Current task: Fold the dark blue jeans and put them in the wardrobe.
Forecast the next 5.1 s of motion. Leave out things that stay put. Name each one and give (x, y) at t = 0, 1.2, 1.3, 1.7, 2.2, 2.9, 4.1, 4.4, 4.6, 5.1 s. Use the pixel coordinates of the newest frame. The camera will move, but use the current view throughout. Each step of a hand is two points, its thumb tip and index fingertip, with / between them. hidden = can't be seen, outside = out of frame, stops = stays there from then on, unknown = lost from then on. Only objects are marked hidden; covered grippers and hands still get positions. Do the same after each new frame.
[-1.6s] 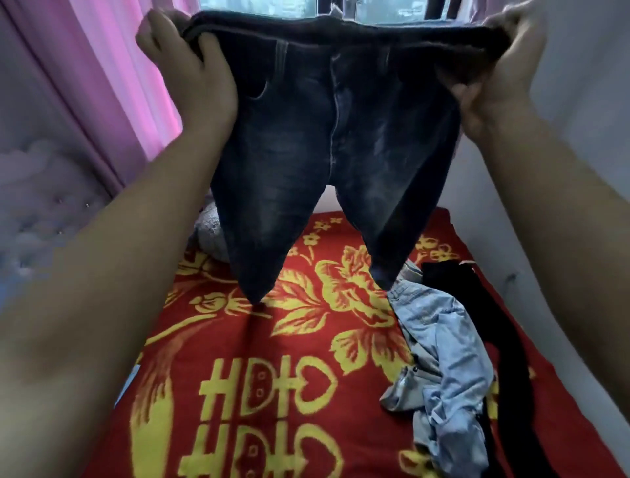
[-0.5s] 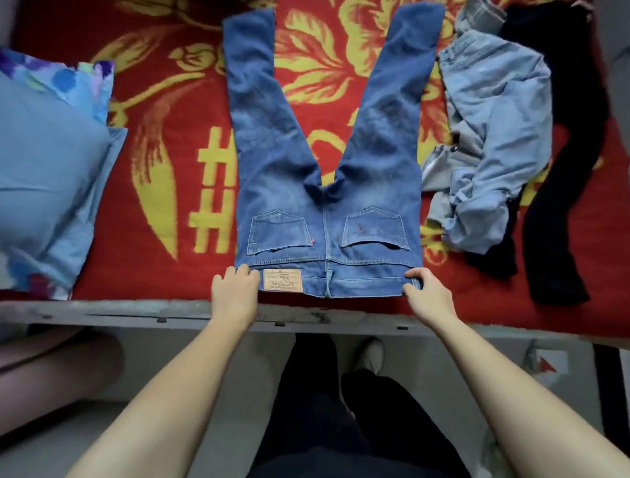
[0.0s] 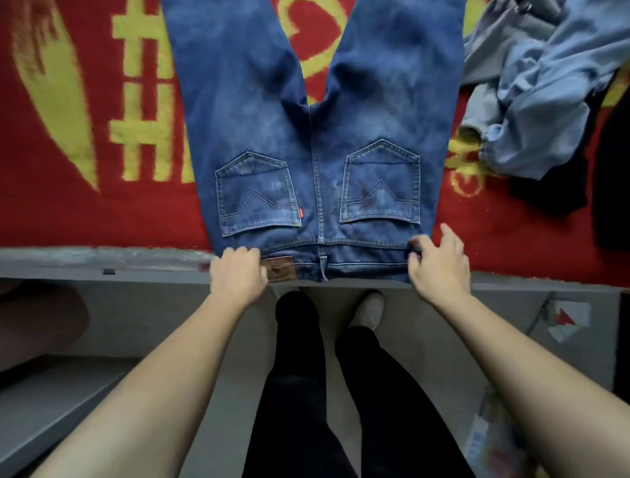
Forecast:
dark blue jeans: (315, 133) (319, 158) (317, 169) (322, 152) (259, 165) (244, 183) (249, 175) (248, 181) (247, 183) (256, 162)
left hand: (258, 266)/(251, 261) (428, 239)/(400, 237) (430, 264)/(399, 249) (408, 259)/(403, 251) (245, 261)/(243, 256) (207, 262)/(206, 262) (210, 246)/(207, 250) (210, 248)/(207, 250) (210, 247)/(207, 250) (214, 248)/(202, 240)
right hand: (413, 256)/(415, 241) (436, 128)/(441, 139) (434, 129)/(436, 141) (426, 127)/(427, 126) (219, 96)/(218, 88) (210, 124)/(216, 116) (305, 262)/(309, 223) (307, 257)/(322, 255) (300, 252)/(310, 250) (310, 221)/(325, 220)

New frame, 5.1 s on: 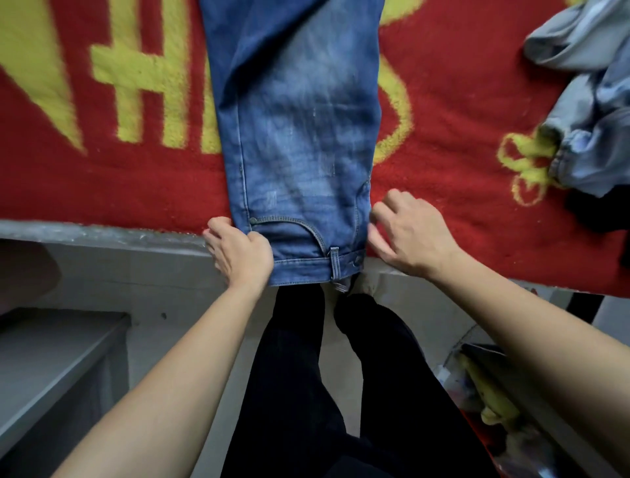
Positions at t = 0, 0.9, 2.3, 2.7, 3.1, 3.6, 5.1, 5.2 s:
dark blue jeans: (300, 133) (299, 21) (313, 19) (312, 15) (335, 53) (334, 43) outside outside
left hand: (246, 239)/(229, 225) (236, 53)/(202, 53) outside outside outside (298, 2)/outside outside outside
right hand: (370, 224)/(381, 219) (341, 20)/(367, 56) outside outside outside outside outside outside

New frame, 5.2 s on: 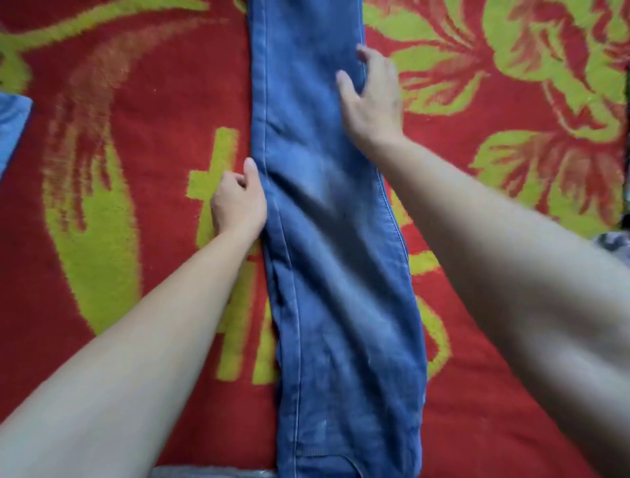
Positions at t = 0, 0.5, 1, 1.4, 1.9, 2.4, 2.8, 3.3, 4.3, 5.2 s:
dark blue jeans: (330, 237) (341, 274) (342, 322) (341, 361) outside outside outside (330, 429) (354, 385) (321, 272)
left hand: (246, 159)/(249, 181) (283, 264)/(265, 275) (309, 388)/(288, 404) outside/(284, 474) outside outside outside outside/(308, 465) (267, 404)/(251, 347) (306, 394)/(294, 330)
right hand: (339, 71)/(356, 50) (388, 234)/(394, 242) (388, 436)/(398, 434) outside/(397, 449) outside outside outside outside/(361, 472) (443, 388)/(428, 318) (363, 389)/(360, 325)

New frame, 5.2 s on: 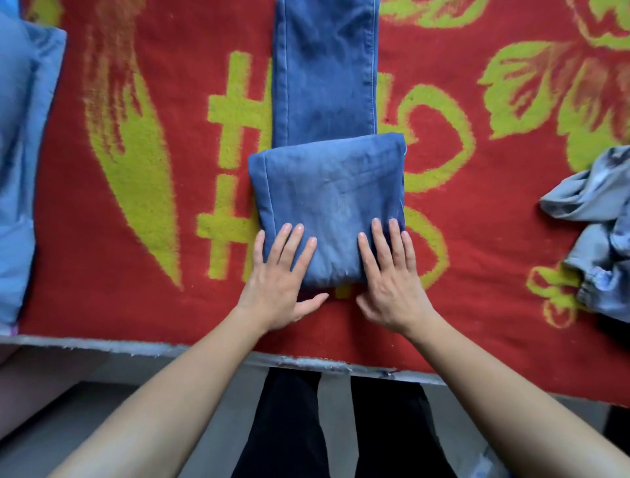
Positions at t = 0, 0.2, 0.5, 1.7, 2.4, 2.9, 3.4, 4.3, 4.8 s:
dark blue jeans: (330, 187) (328, 187) (332, 192) (332, 207) (349, 199) (349, 195) (349, 196) (348, 197) (355, 224)
left hand: (318, 291)/(307, 239) (288, 277)/(305, 234) (296, 280)/(306, 225) (290, 190)/(245, 201) (321, 173)/(312, 138) (320, 180)/(290, 144) (323, 243)/(297, 244) (319, 258)/(334, 216) (296, 266)/(313, 192)
right hand: (367, 289)/(364, 233) (375, 256)/(363, 223) (391, 270)/(374, 226) (373, 195)/(420, 156) (380, 169)/(382, 134) (376, 176)/(407, 136) (387, 232)/(423, 241) (384, 242)/(376, 209) (419, 248)/(404, 206)

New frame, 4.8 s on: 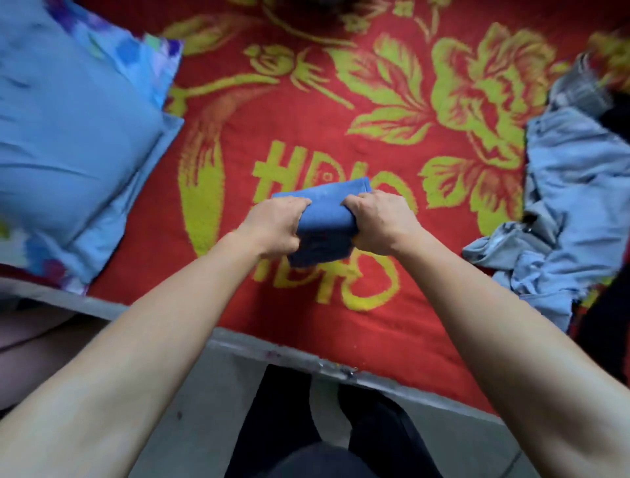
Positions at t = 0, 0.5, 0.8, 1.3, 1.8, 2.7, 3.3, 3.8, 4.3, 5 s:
dark blue jeans: (325, 219) (181, 257) outside hidden hidden hidden hidden hidden hidden hidden
left hand: (291, 236)/(306, 202) (117, 393)/(84, 298) unknown
right hand: (357, 234)/(351, 213) (257, 326)/(192, 272) unknown

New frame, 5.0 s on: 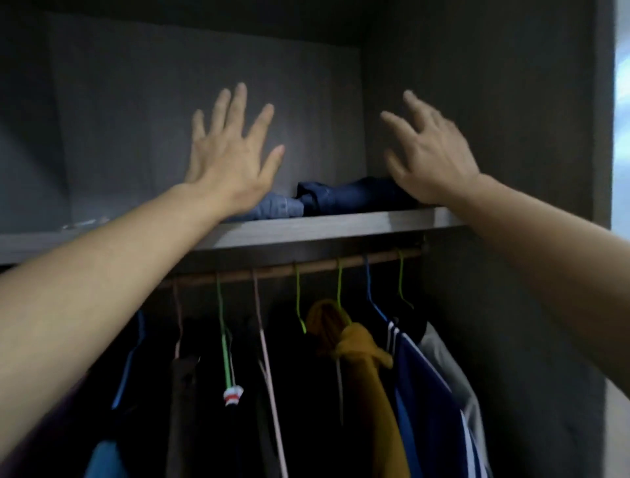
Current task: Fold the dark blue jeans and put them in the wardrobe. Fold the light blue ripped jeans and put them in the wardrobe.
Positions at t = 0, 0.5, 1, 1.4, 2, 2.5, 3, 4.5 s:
left hand: (280, 145)/(263, 102) (381, 290)/(345, 229) outside unknown
right hand: (387, 152)/(387, 111) (495, 285)/(516, 215) unknown

